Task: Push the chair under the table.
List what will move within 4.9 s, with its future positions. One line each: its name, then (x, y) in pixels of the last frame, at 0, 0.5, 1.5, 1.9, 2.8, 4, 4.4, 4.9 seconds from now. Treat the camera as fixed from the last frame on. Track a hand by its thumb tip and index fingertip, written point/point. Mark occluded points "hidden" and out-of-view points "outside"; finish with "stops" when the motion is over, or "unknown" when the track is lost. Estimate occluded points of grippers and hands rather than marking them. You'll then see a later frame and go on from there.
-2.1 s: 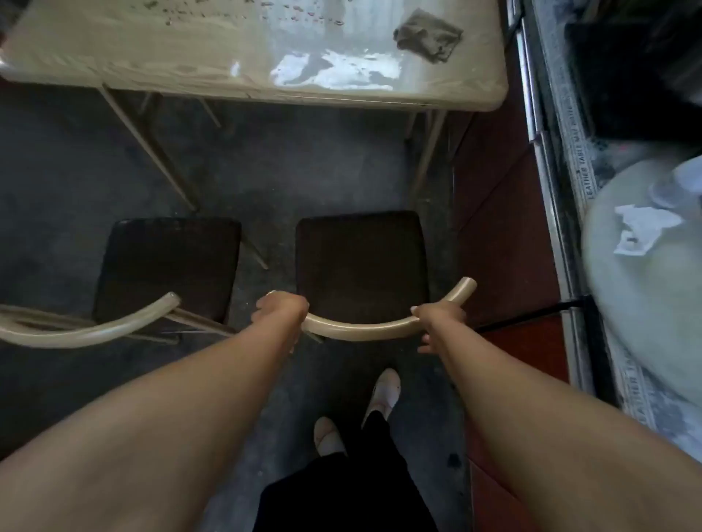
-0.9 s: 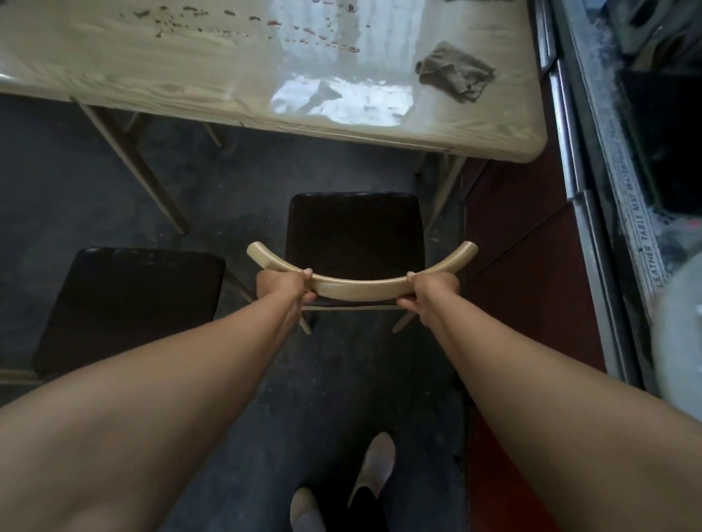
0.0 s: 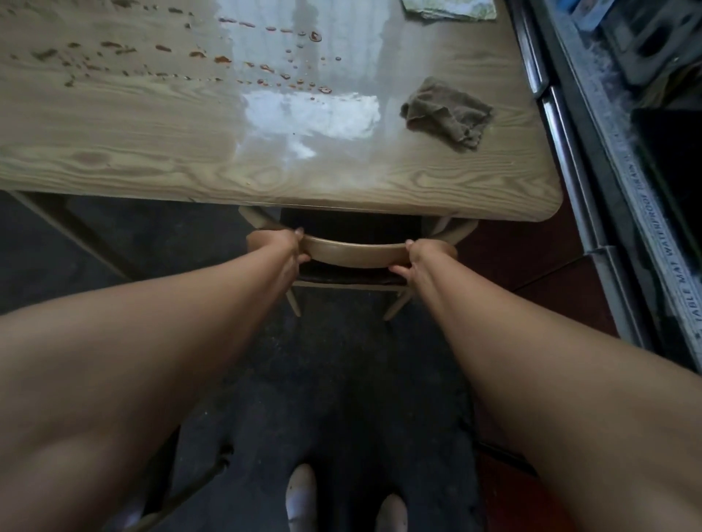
wooden chair with dark seat: (165, 483) (165, 483) (165, 483) (165, 483) outside (3, 247) (7, 219) (9, 219)
left hand: (304, 231)/(288, 239) (300, 230)/(286, 240) outside outside outside outside outside outside
right hand: (403, 243)/(416, 241) (405, 247)/(413, 246) (68, 502)/(80, 486) outside outside outside/(35, 294) (1, 219)/(45, 230) (24, 217)/(65, 228)

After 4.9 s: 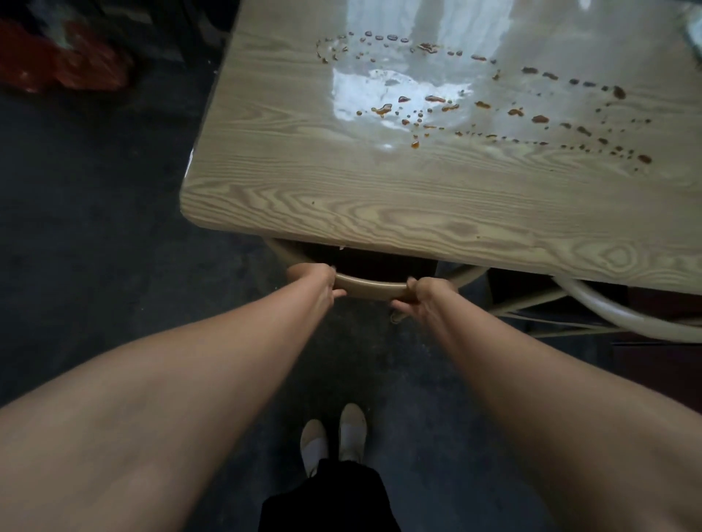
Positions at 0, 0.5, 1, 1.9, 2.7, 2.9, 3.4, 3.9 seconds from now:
wooden chair with dark seat: (375, 276) (368, 281) (335, 245) (335, 245) hidden hidden hidden hidden
left hand: (336, 270)/(313, 267) (322, 265)/(314, 271) (254, 229)/(258, 237) (91, 42)/(97, 51) outside outside outside outside
right hand: (401, 280)/(412, 285) (391, 279)/(403, 288) (324, 230)/(327, 238) (156, 85)/(140, 68) outside outside outside outside

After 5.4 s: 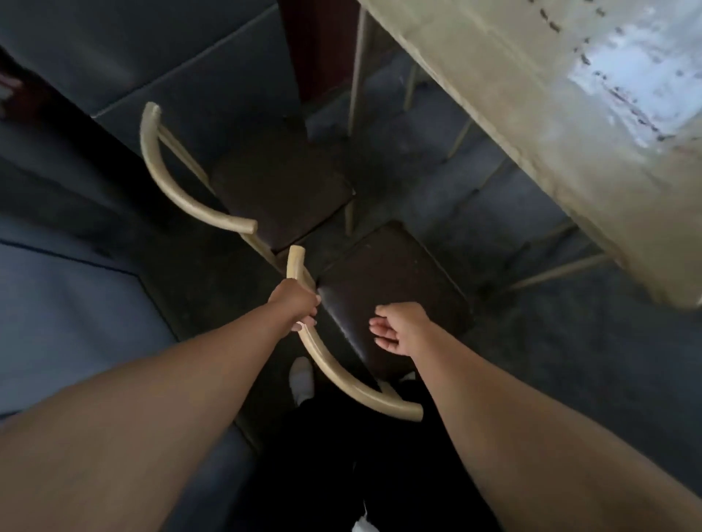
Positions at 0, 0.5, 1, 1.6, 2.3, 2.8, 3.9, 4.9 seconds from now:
wooden chair with dark seat: (378, 307) (379, 309) (382, 307) (428, 264) (491, 218) (490, 215) (481, 193) (481, 193)
left hand: (316, 295)/(314, 299) (306, 313)/(294, 311) (316, 317)/(310, 318) (390, 252)/(376, 248) (496, 169)/(478, 175) (487, 158)/(464, 138) (368, 124)/(372, 125) (143, 132)/(130, 132)
right hand: (375, 313)/(370, 314) (342, 357)/(330, 364) (343, 364)/(343, 362) (425, 288)/(430, 305) (526, 200)/(523, 218) (526, 203)/(525, 213) (423, 138)/(416, 143) (158, 159)/(156, 177)

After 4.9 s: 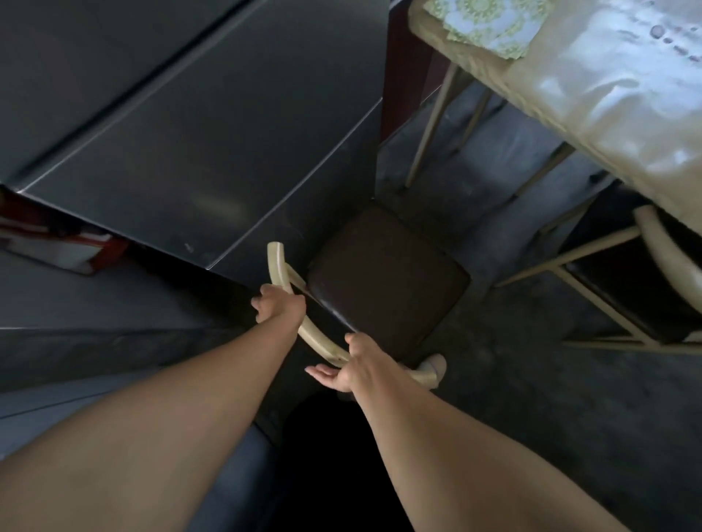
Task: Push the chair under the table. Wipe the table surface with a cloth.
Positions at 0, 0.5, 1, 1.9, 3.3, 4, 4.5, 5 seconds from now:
wooden chair with dark seat: (378, 291) (386, 282) (414, 259) (500, 181) (515, 154) (531, 142) stops
left hand: (300, 295)/(278, 292) (327, 289)/(315, 291) (380, 248)/(356, 246) (485, 141)/(463, 143) (502, 118)/(487, 126) outside outside outside
right hand: (336, 335)/(329, 350) (359, 321)/(356, 337) (417, 288)/(408, 290) (522, 163)/(515, 182) (540, 150)/(529, 181) (621, 5)/(618, 10) outside outside

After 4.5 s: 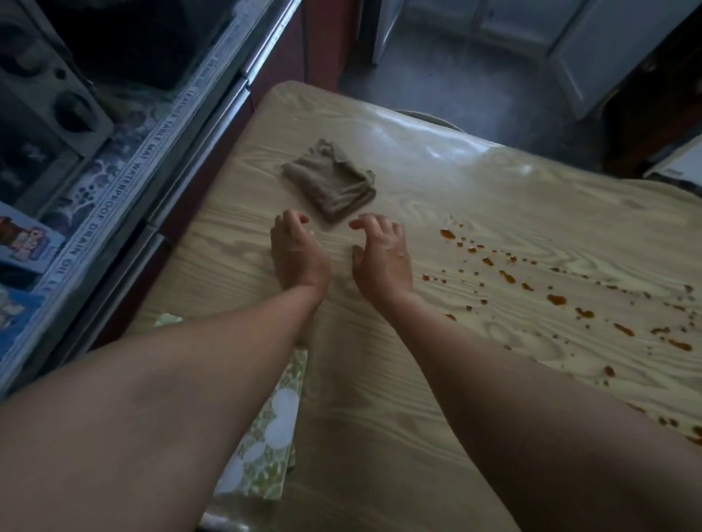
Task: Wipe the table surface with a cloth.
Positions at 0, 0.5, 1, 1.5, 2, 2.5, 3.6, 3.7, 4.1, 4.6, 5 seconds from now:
brown cloth: (330, 180) (368, 163) (437, 222) (420, 316) (474, 240) (494, 195) (487, 307) (500, 289) (529, 231) (540, 255) (508, 334)
left hand: (303, 234)/(301, 222) (320, 230)/(314, 226) (330, 228)/(318, 227) (367, 248)/(359, 244) (432, 257)/(418, 254) (431, 261)/(420, 254) (445, 269)/(434, 263) stops
right hand: (360, 246)/(353, 222) (362, 175)/(353, 153) (410, 235)/(428, 207) (405, 350)/(406, 306) (451, 260)/(469, 224) (471, 206)/(485, 178) (463, 334)/(482, 293) (473, 309)/(495, 271) (502, 236)/(526, 209) (510, 258)/(539, 232) (477, 358)/(503, 317)

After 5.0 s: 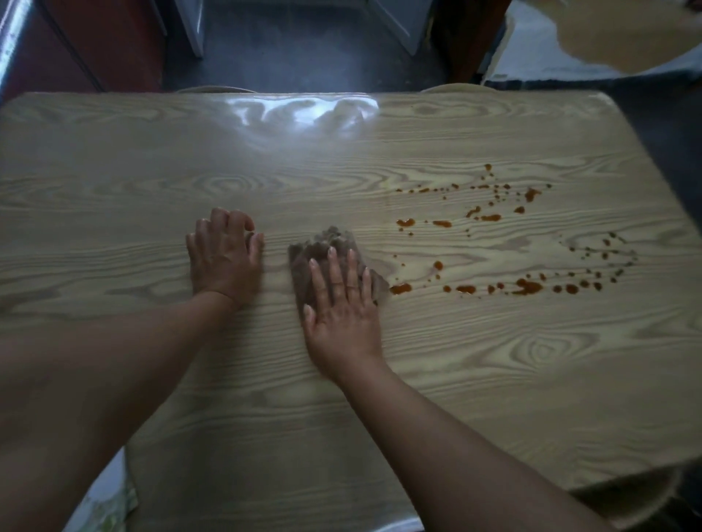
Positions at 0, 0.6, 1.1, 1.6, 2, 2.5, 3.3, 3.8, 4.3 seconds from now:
brown cloth: (333, 270) (369, 203) (390, 166) (384, 251) (410, 265) (421, 178) (443, 255) (452, 254) (456, 174)
left hand: (256, 237)/(246, 230) (321, 230)/(311, 228) (321, 229)/(313, 228) (322, 232)/(314, 228) (353, 219)/(342, 217) (372, 223)/(362, 222) (379, 226)/(368, 224) (394, 234)/(383, 231) (397, 233)/(384, 229)
right hand: (308, 305)/(318, 256) (348, 227)/(357, 187) (366, 179)/(379, 148) (359, 281)/(371, 236) (390, 300)/(388, 254) (399, 192)/(409, 159) (414, 277)/(433, 235) (435, 288)/(438, 243) (437, 191)/(443, 158)

